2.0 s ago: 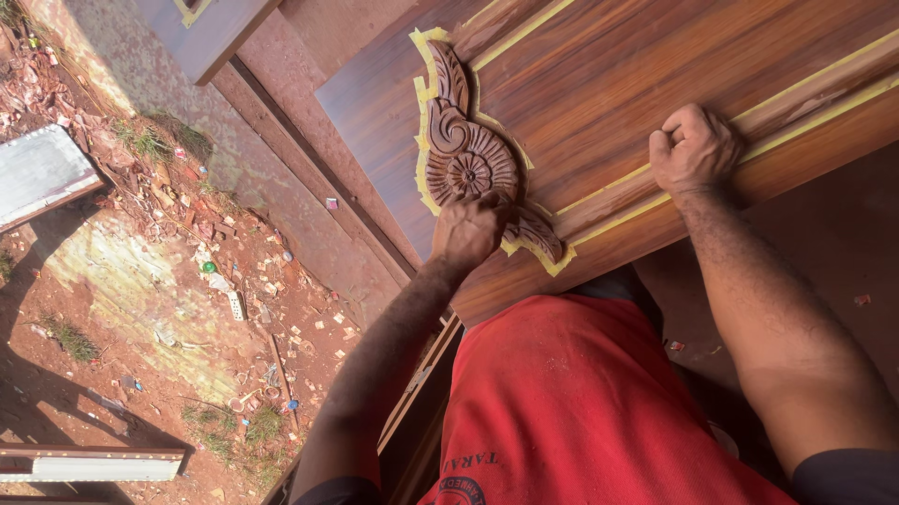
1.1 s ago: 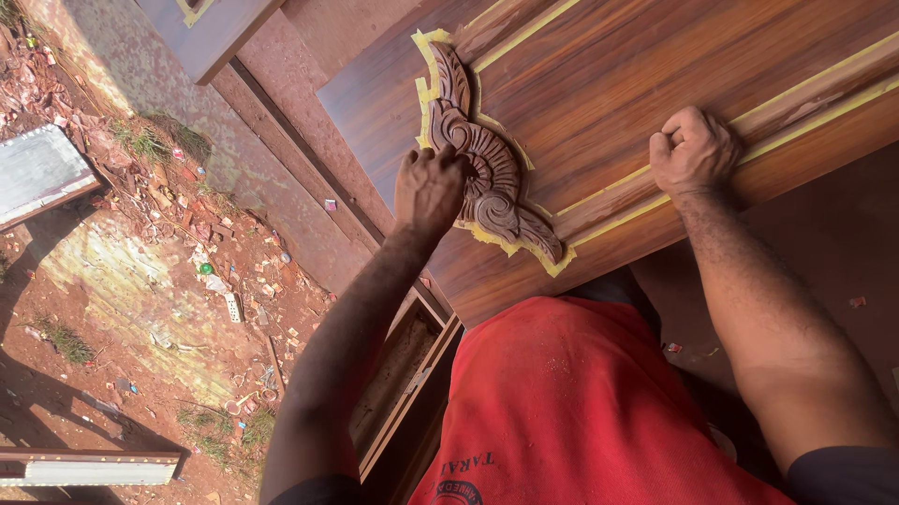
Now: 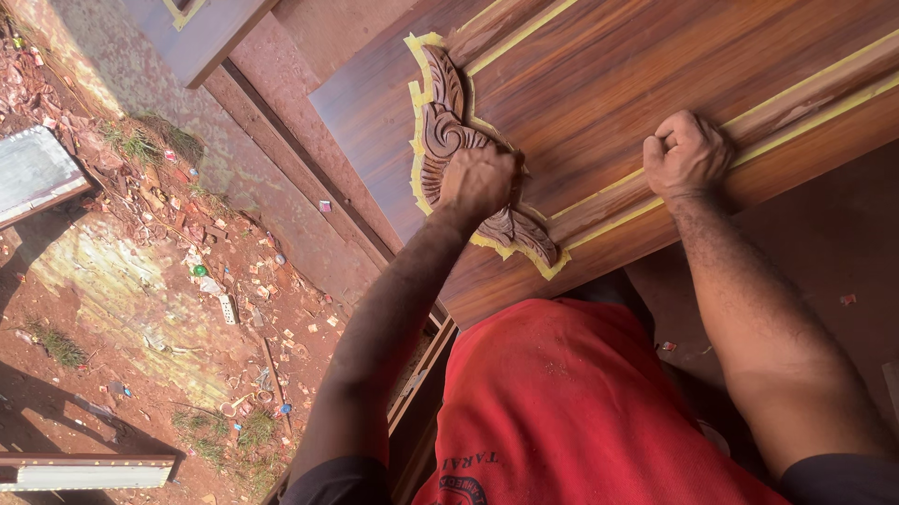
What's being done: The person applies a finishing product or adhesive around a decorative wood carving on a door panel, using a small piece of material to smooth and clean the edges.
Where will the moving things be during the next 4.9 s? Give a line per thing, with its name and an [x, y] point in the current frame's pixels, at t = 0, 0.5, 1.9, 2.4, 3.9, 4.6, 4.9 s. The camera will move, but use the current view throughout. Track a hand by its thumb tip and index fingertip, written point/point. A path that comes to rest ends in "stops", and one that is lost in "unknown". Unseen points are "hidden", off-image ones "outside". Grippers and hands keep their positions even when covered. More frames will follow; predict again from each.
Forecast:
small folded blue sandpaper: [520, 170] [437, 255] [437, 240] [414, 202] [430, 195] [438, 207] [433, 210]
left hand: [513, 179]/[502, 172] [452, 245]/[454, 244] [444, 232]/[437, 231] [425, 195]/[417, 202] [429, 196]/[426, 206] [441, 201]/[438, 211] [431, 201]/[431, 211]
right hand: [664, 136]/[665, 142] [658, 140]/[661, 144] [635, 155]/[649, 159] stops

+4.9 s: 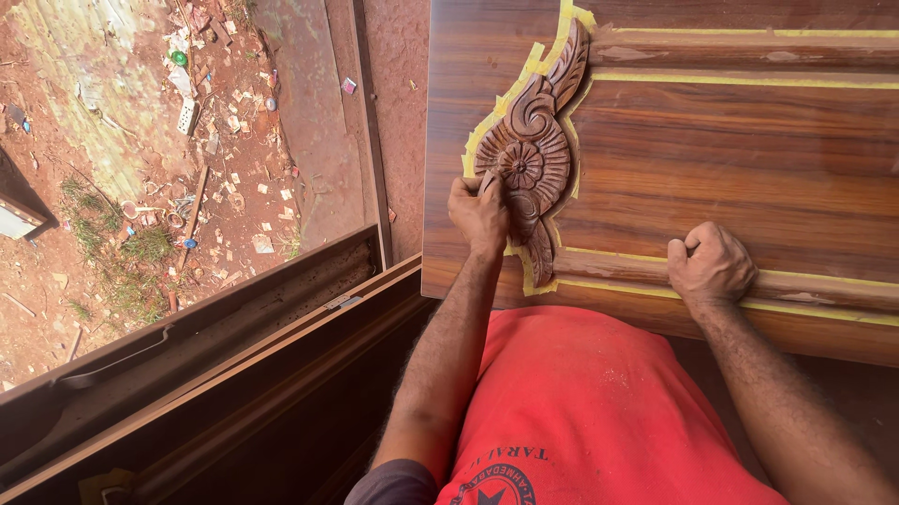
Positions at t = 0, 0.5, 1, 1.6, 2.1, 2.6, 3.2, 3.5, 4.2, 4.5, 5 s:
small folded blue sandpaper: [486, 181] [472, 182] [492, 185] [493, 189] [504, 139] [492, 142] [537, 224] [556, 239] [502, 283] [513, 207] [533, 67]
left hand: [490, 171]/[484, 181] [481, 165]/[476, 179] [502, 186]/[493, 192] [502, 184]/[495, 189] [504, 146]/[501, 140] [500, 151]/[496, 143] [546, 230]/[542, 225] [564, 244]/[563, 232] [489, 255]/[503, 249] [445, 236]/[463, 216] [428, 238]/[440, 230]
right hand: [683, 239]/[694, 250] [685, 238]/[696, 250] [686, 239]/[697, 251] [692, 239]/[701, 250] [691, 240]/[701, 250] [693, 237]/[704, 245] [679, 232]/[685, 236] [575, 254]/[579, 225] [521, 306]/[479, 250] [499, 215]/[470, 184] [523, 83]/[512, 46]

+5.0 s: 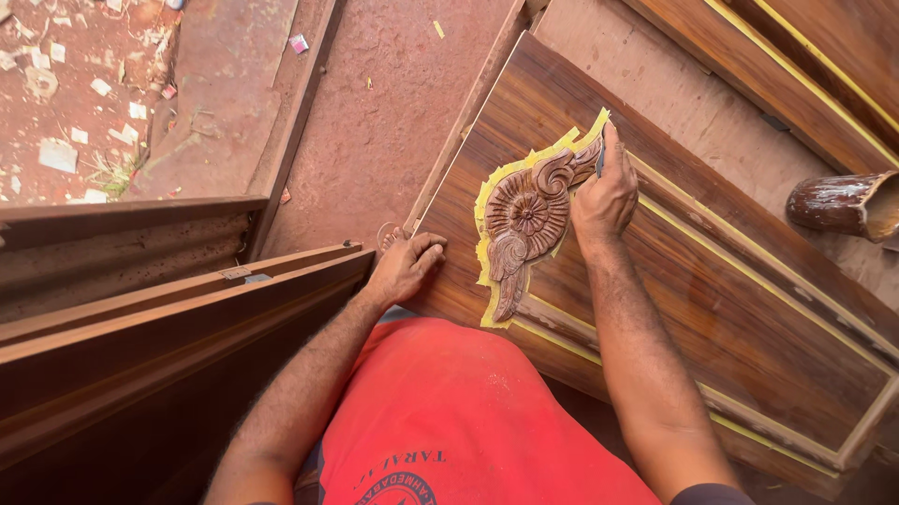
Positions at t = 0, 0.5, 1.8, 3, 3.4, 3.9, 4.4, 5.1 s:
small folded blue sandpaper: [601, 159] [512, 210] [505, 223] [500, 218] [498, 229] [494, 242] [516, 206] [502, 236]
right hand: [587, 165]/[591, 133] [524, 211]/[502, 184] [519, 225]/[494, 208] [515, 222]/[504, 196] [552, 204]/[544, 175] [517, 248]/[505, 220] [524, 236]/[511, 210] [534, 231]/[518, 206]

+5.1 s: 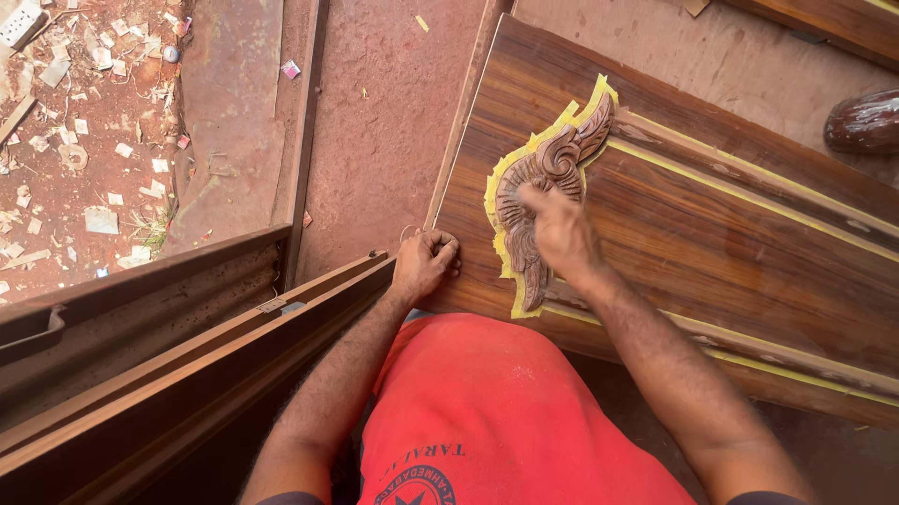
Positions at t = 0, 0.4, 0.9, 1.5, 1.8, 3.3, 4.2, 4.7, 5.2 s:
small folded blue sandpaper: [514, 223] [509, 242] [479, 246] [502, 227] [507, 233] [527, 217] [504, 217] [502, 213] [513, 205]
left hand: [454, 242]/[456, 252] [473, 249]/[476, 256] [484, 258]/[483, 245] [523, 225]/[504, 225] [526, 228]/[508, 229] [522, 229]/[520, 214] [523, 217]/[507, 215] stops
right hand: [545, 212]/[524, 189] [528, 262]/[514, 245] [587, 290]/[577, 271] [608, 287]/[613, 277] [603, 287]/[610, 277] [595, 289]/[601, 285] [591, 290]/[597, 286] stops

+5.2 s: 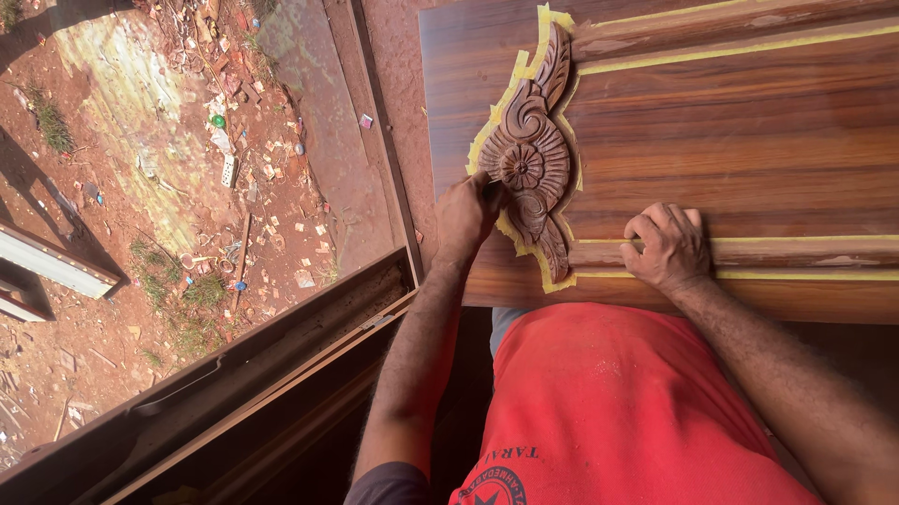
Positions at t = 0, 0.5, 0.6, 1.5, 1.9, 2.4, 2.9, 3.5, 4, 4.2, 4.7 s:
small folded blue sandpaper: [490, 188] [486, 188] [485, 185] [472, 181] [454, 186] [475, 166] [489, 162] [494, 152] [523, 137] [539, 134] [537, 143]
left hand: [500, 190]/[486, 194] [496, 190]/[486, 191] [492, 191]/[481, 192] [480, 184]/[471, 184] [464, 185]/[459, 185] [478, 173]/[473, 171] [481, 165]/[486, 157] [501, 158]/[497, 149] [529, 139]/[531, 129] [534, 143]/[537, 133] [537, 158]/[533, 144]
right hand: [629, 243]/[634, 238] [627, 243]/[633, 237] [627, 243]/[633, 238] [626, 244]/[632, 241] [628, 242]/[633, 241] [629, 240]/[634, 240] [628, 239]/[634, 241] [641, 222]/[648, 228] [682, 196]/[692, 211] [685, 194]/[698, 210] [686, 197]/[699, 213]

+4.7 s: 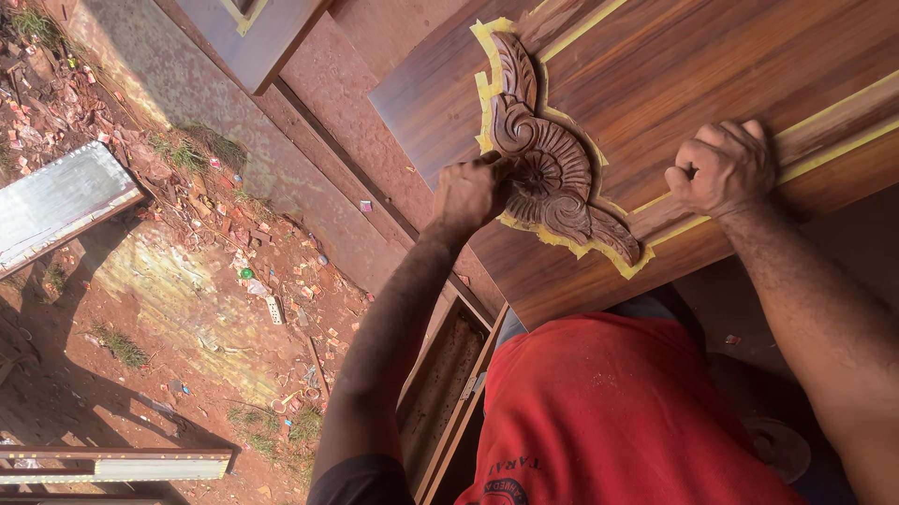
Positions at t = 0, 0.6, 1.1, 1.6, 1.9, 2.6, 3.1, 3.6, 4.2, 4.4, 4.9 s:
small folded blue sandpaper: [507, 168] [511, 161] [491, 164] hidden hidden hidden hidden hidden [462, 149] [468, 138] [527, 219]
left hand: [512, 183]/[504, 171] [490, 183]/[486, 181] [497, 175]/[500, 167] [493, 176]/[485, 170] [501, 176]/[503, 168] [491, 163]/[480, 157] [486, 160]/[475, 146] [473, 132]/[469, 135] [483, 140]/[480, 151] [499, 136]/[481, 141] [538, 207]/[521, 214]

